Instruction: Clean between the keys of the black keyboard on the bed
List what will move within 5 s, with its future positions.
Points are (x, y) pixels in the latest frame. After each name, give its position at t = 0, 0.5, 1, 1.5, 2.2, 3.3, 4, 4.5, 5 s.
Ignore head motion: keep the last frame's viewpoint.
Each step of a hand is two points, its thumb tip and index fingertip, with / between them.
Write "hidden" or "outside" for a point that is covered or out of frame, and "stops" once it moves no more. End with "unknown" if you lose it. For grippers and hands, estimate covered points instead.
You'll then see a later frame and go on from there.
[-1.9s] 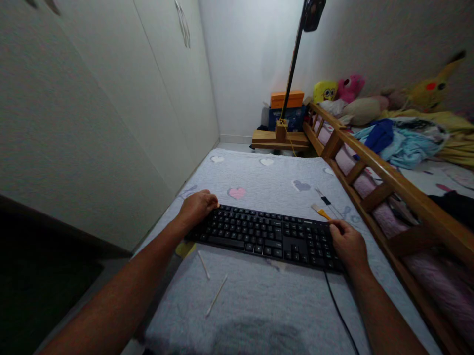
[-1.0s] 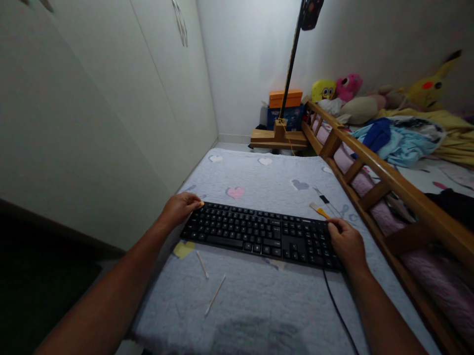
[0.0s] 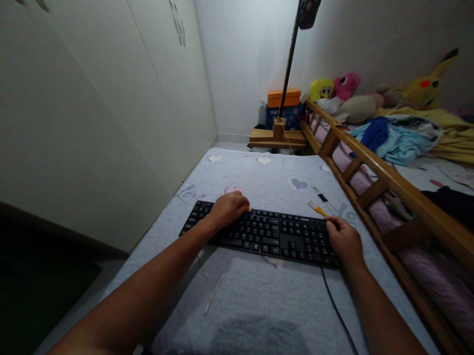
orange cleaning cloth: (248, 209) (242, 210) (225, 206) (214, 205) (203, 204) (190, 203) (219, 212) (239, 237) (248, 249)
left hand: (248, 208)/(248, 210) (241, 208)/(240, 211) (223, 205)/(224, 208) (213, 203)/(214, 206) (204, 203)/(203, 205) (193, 202)/(191, 204) (223, 211)/(222, 210) (248, 230)/(240, 232) (251, 243)/(255, 242)
right hand: (327, 222)/(323, 221) (327, 222)/(323, 221) (327, 222)/(323, 222) (327, 222)/(323, 221) (327, 222)/(323, 221) (327, 223)/(323, 221) (342, 220)/(337, 217) (267, 251)/(257, 230) (256, 248)/(259, 250)

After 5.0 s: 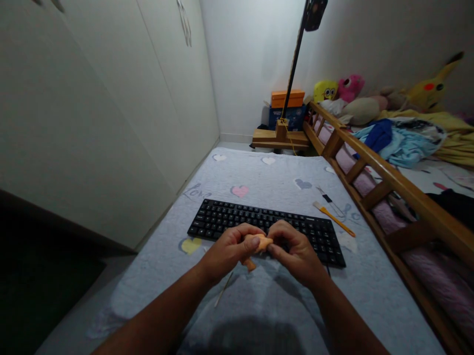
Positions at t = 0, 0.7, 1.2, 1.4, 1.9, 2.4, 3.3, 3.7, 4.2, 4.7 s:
orange cleaning cloth: (258, 246) (266, 257) (276, 247) (279, 246) (281, 241) (282, 242) (276, 216) (264, 208) stops
left hand: (263, 239)/(266, 239) (274, 243)/(266, 241) (267, 246)/(274, 244) (271, 249)/(276, 241) (282, 267)/(288, 252) (277, 264)/(284, 250) (204, 198)/(207, 198) (196, 200)/(199, 200) (199, 202)/(200, 200) (202, 204)/(203, 202)
right hand: (266, 245)/(269, 247) (270, 237)/(260, 231) (279, 230)/(275, 229) (279, 229)/(276, 229) (281, 226)/(276, 233) (279, 227)/(278, 232) (273, 214)/(277, 226) (264, 207)/(265, 211) stops

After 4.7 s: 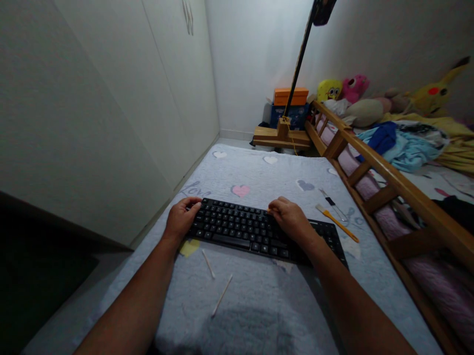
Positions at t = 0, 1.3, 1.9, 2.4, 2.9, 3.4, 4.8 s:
orange cleaning cloth: (270, 210) (274, 212) (302, 217) (299, 218) (318, 221) (332, 222) (350, 213)
left hand: (201, 203)/(202, 202) (200, 205)/(202, 201) (199, 206)/(202, 202) (199, 207)/(202, 203) (199, 207)/(202, 203) (199, 207)/(201, 203) (190, 202)/(191, 196)
right hand: (270, 210)/(267, 212) (275, 212)/(274, 218) (304, 216)/(301, 222) (302, 217)/(298, 223) (318, 220)/(314, 223) (332, 222)/(326, 223) (347, 209)/(343, 212)

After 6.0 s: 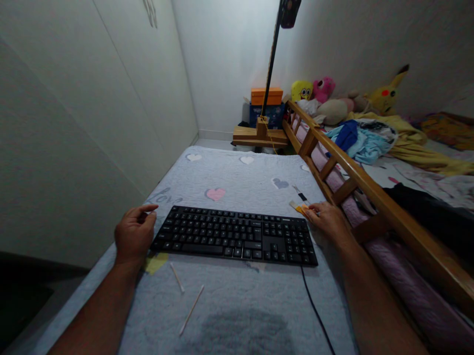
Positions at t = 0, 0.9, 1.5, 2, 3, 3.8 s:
orange cleaning cloth: (307, 211) (325, 245) (327, 255) stops
cotton swab: (177, 277) (177, 277) (177, 277) (177, 277) (177, 277) (179, 288)
cotton swab: (192, 310) (192, 310) (192, 310) (192, 310) (189, 307) (193, 290)
left hand: (154, 214)/(155, 207) (154, 213)/(155, 207) (151, 212)/(155, 206) (157, 214)/(161, 208) (167, 222)/(172, 219) (166, 287)/(169, 294)
right hand: (304, 208)/(305, 211) (313, 230)/(316, 235) (309, 234)/(307, 230) (208, 283)/(207, 288) (196, 293)/(196, 298) (204, 288)/(198, 296)

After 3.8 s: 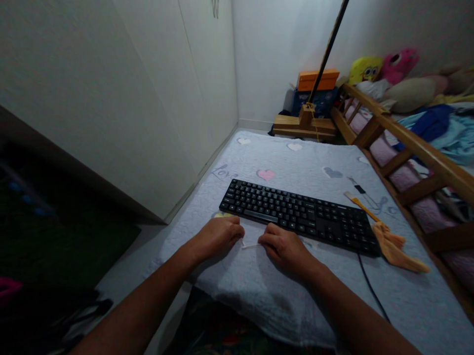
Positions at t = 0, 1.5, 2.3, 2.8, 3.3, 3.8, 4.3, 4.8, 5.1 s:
cotton swab: (241, 241) (256, 178) stops
cotton swab: (255, 245) (308, 204) (320, 190) (327, 189) (329, 192) (334, 192) (332, 193) (331, 193) (335, 193)
left hand: (236, 236)/(238, 241) (249, 169)/(250, 171) (240, 169)/(240, 173) stops
right hand: (266, 244)/(261, 249) (309, 205)/(300, 202) (319, 188)/(313, 191) (327, 188)/(321, 193) (329, 191)/(323, 195) (335, 191)/(328, 195) (333, 192)/(328, 197) (331, 191)/(326, 197) (336, 191)/(330, 197)

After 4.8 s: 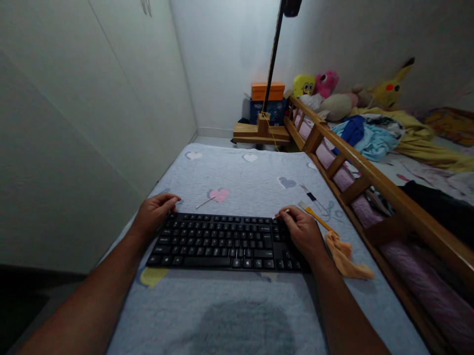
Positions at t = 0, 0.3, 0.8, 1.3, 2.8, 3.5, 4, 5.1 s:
cotton swab: (283, 213) (287, 213) (290, 213) (297, 214) (301, 217) (299, 218) (297, 219) (295, 219)
right hand: (282, 212)/(279, 219) (287, 211)/(283, 217) (288, 214)/(286, 217) (295, 213)/(293, 218) (298, 218)/(296, 221) (296, 219)/(295, 223) (294, 220)/(293, 223) (293, 220)/(289, 222)

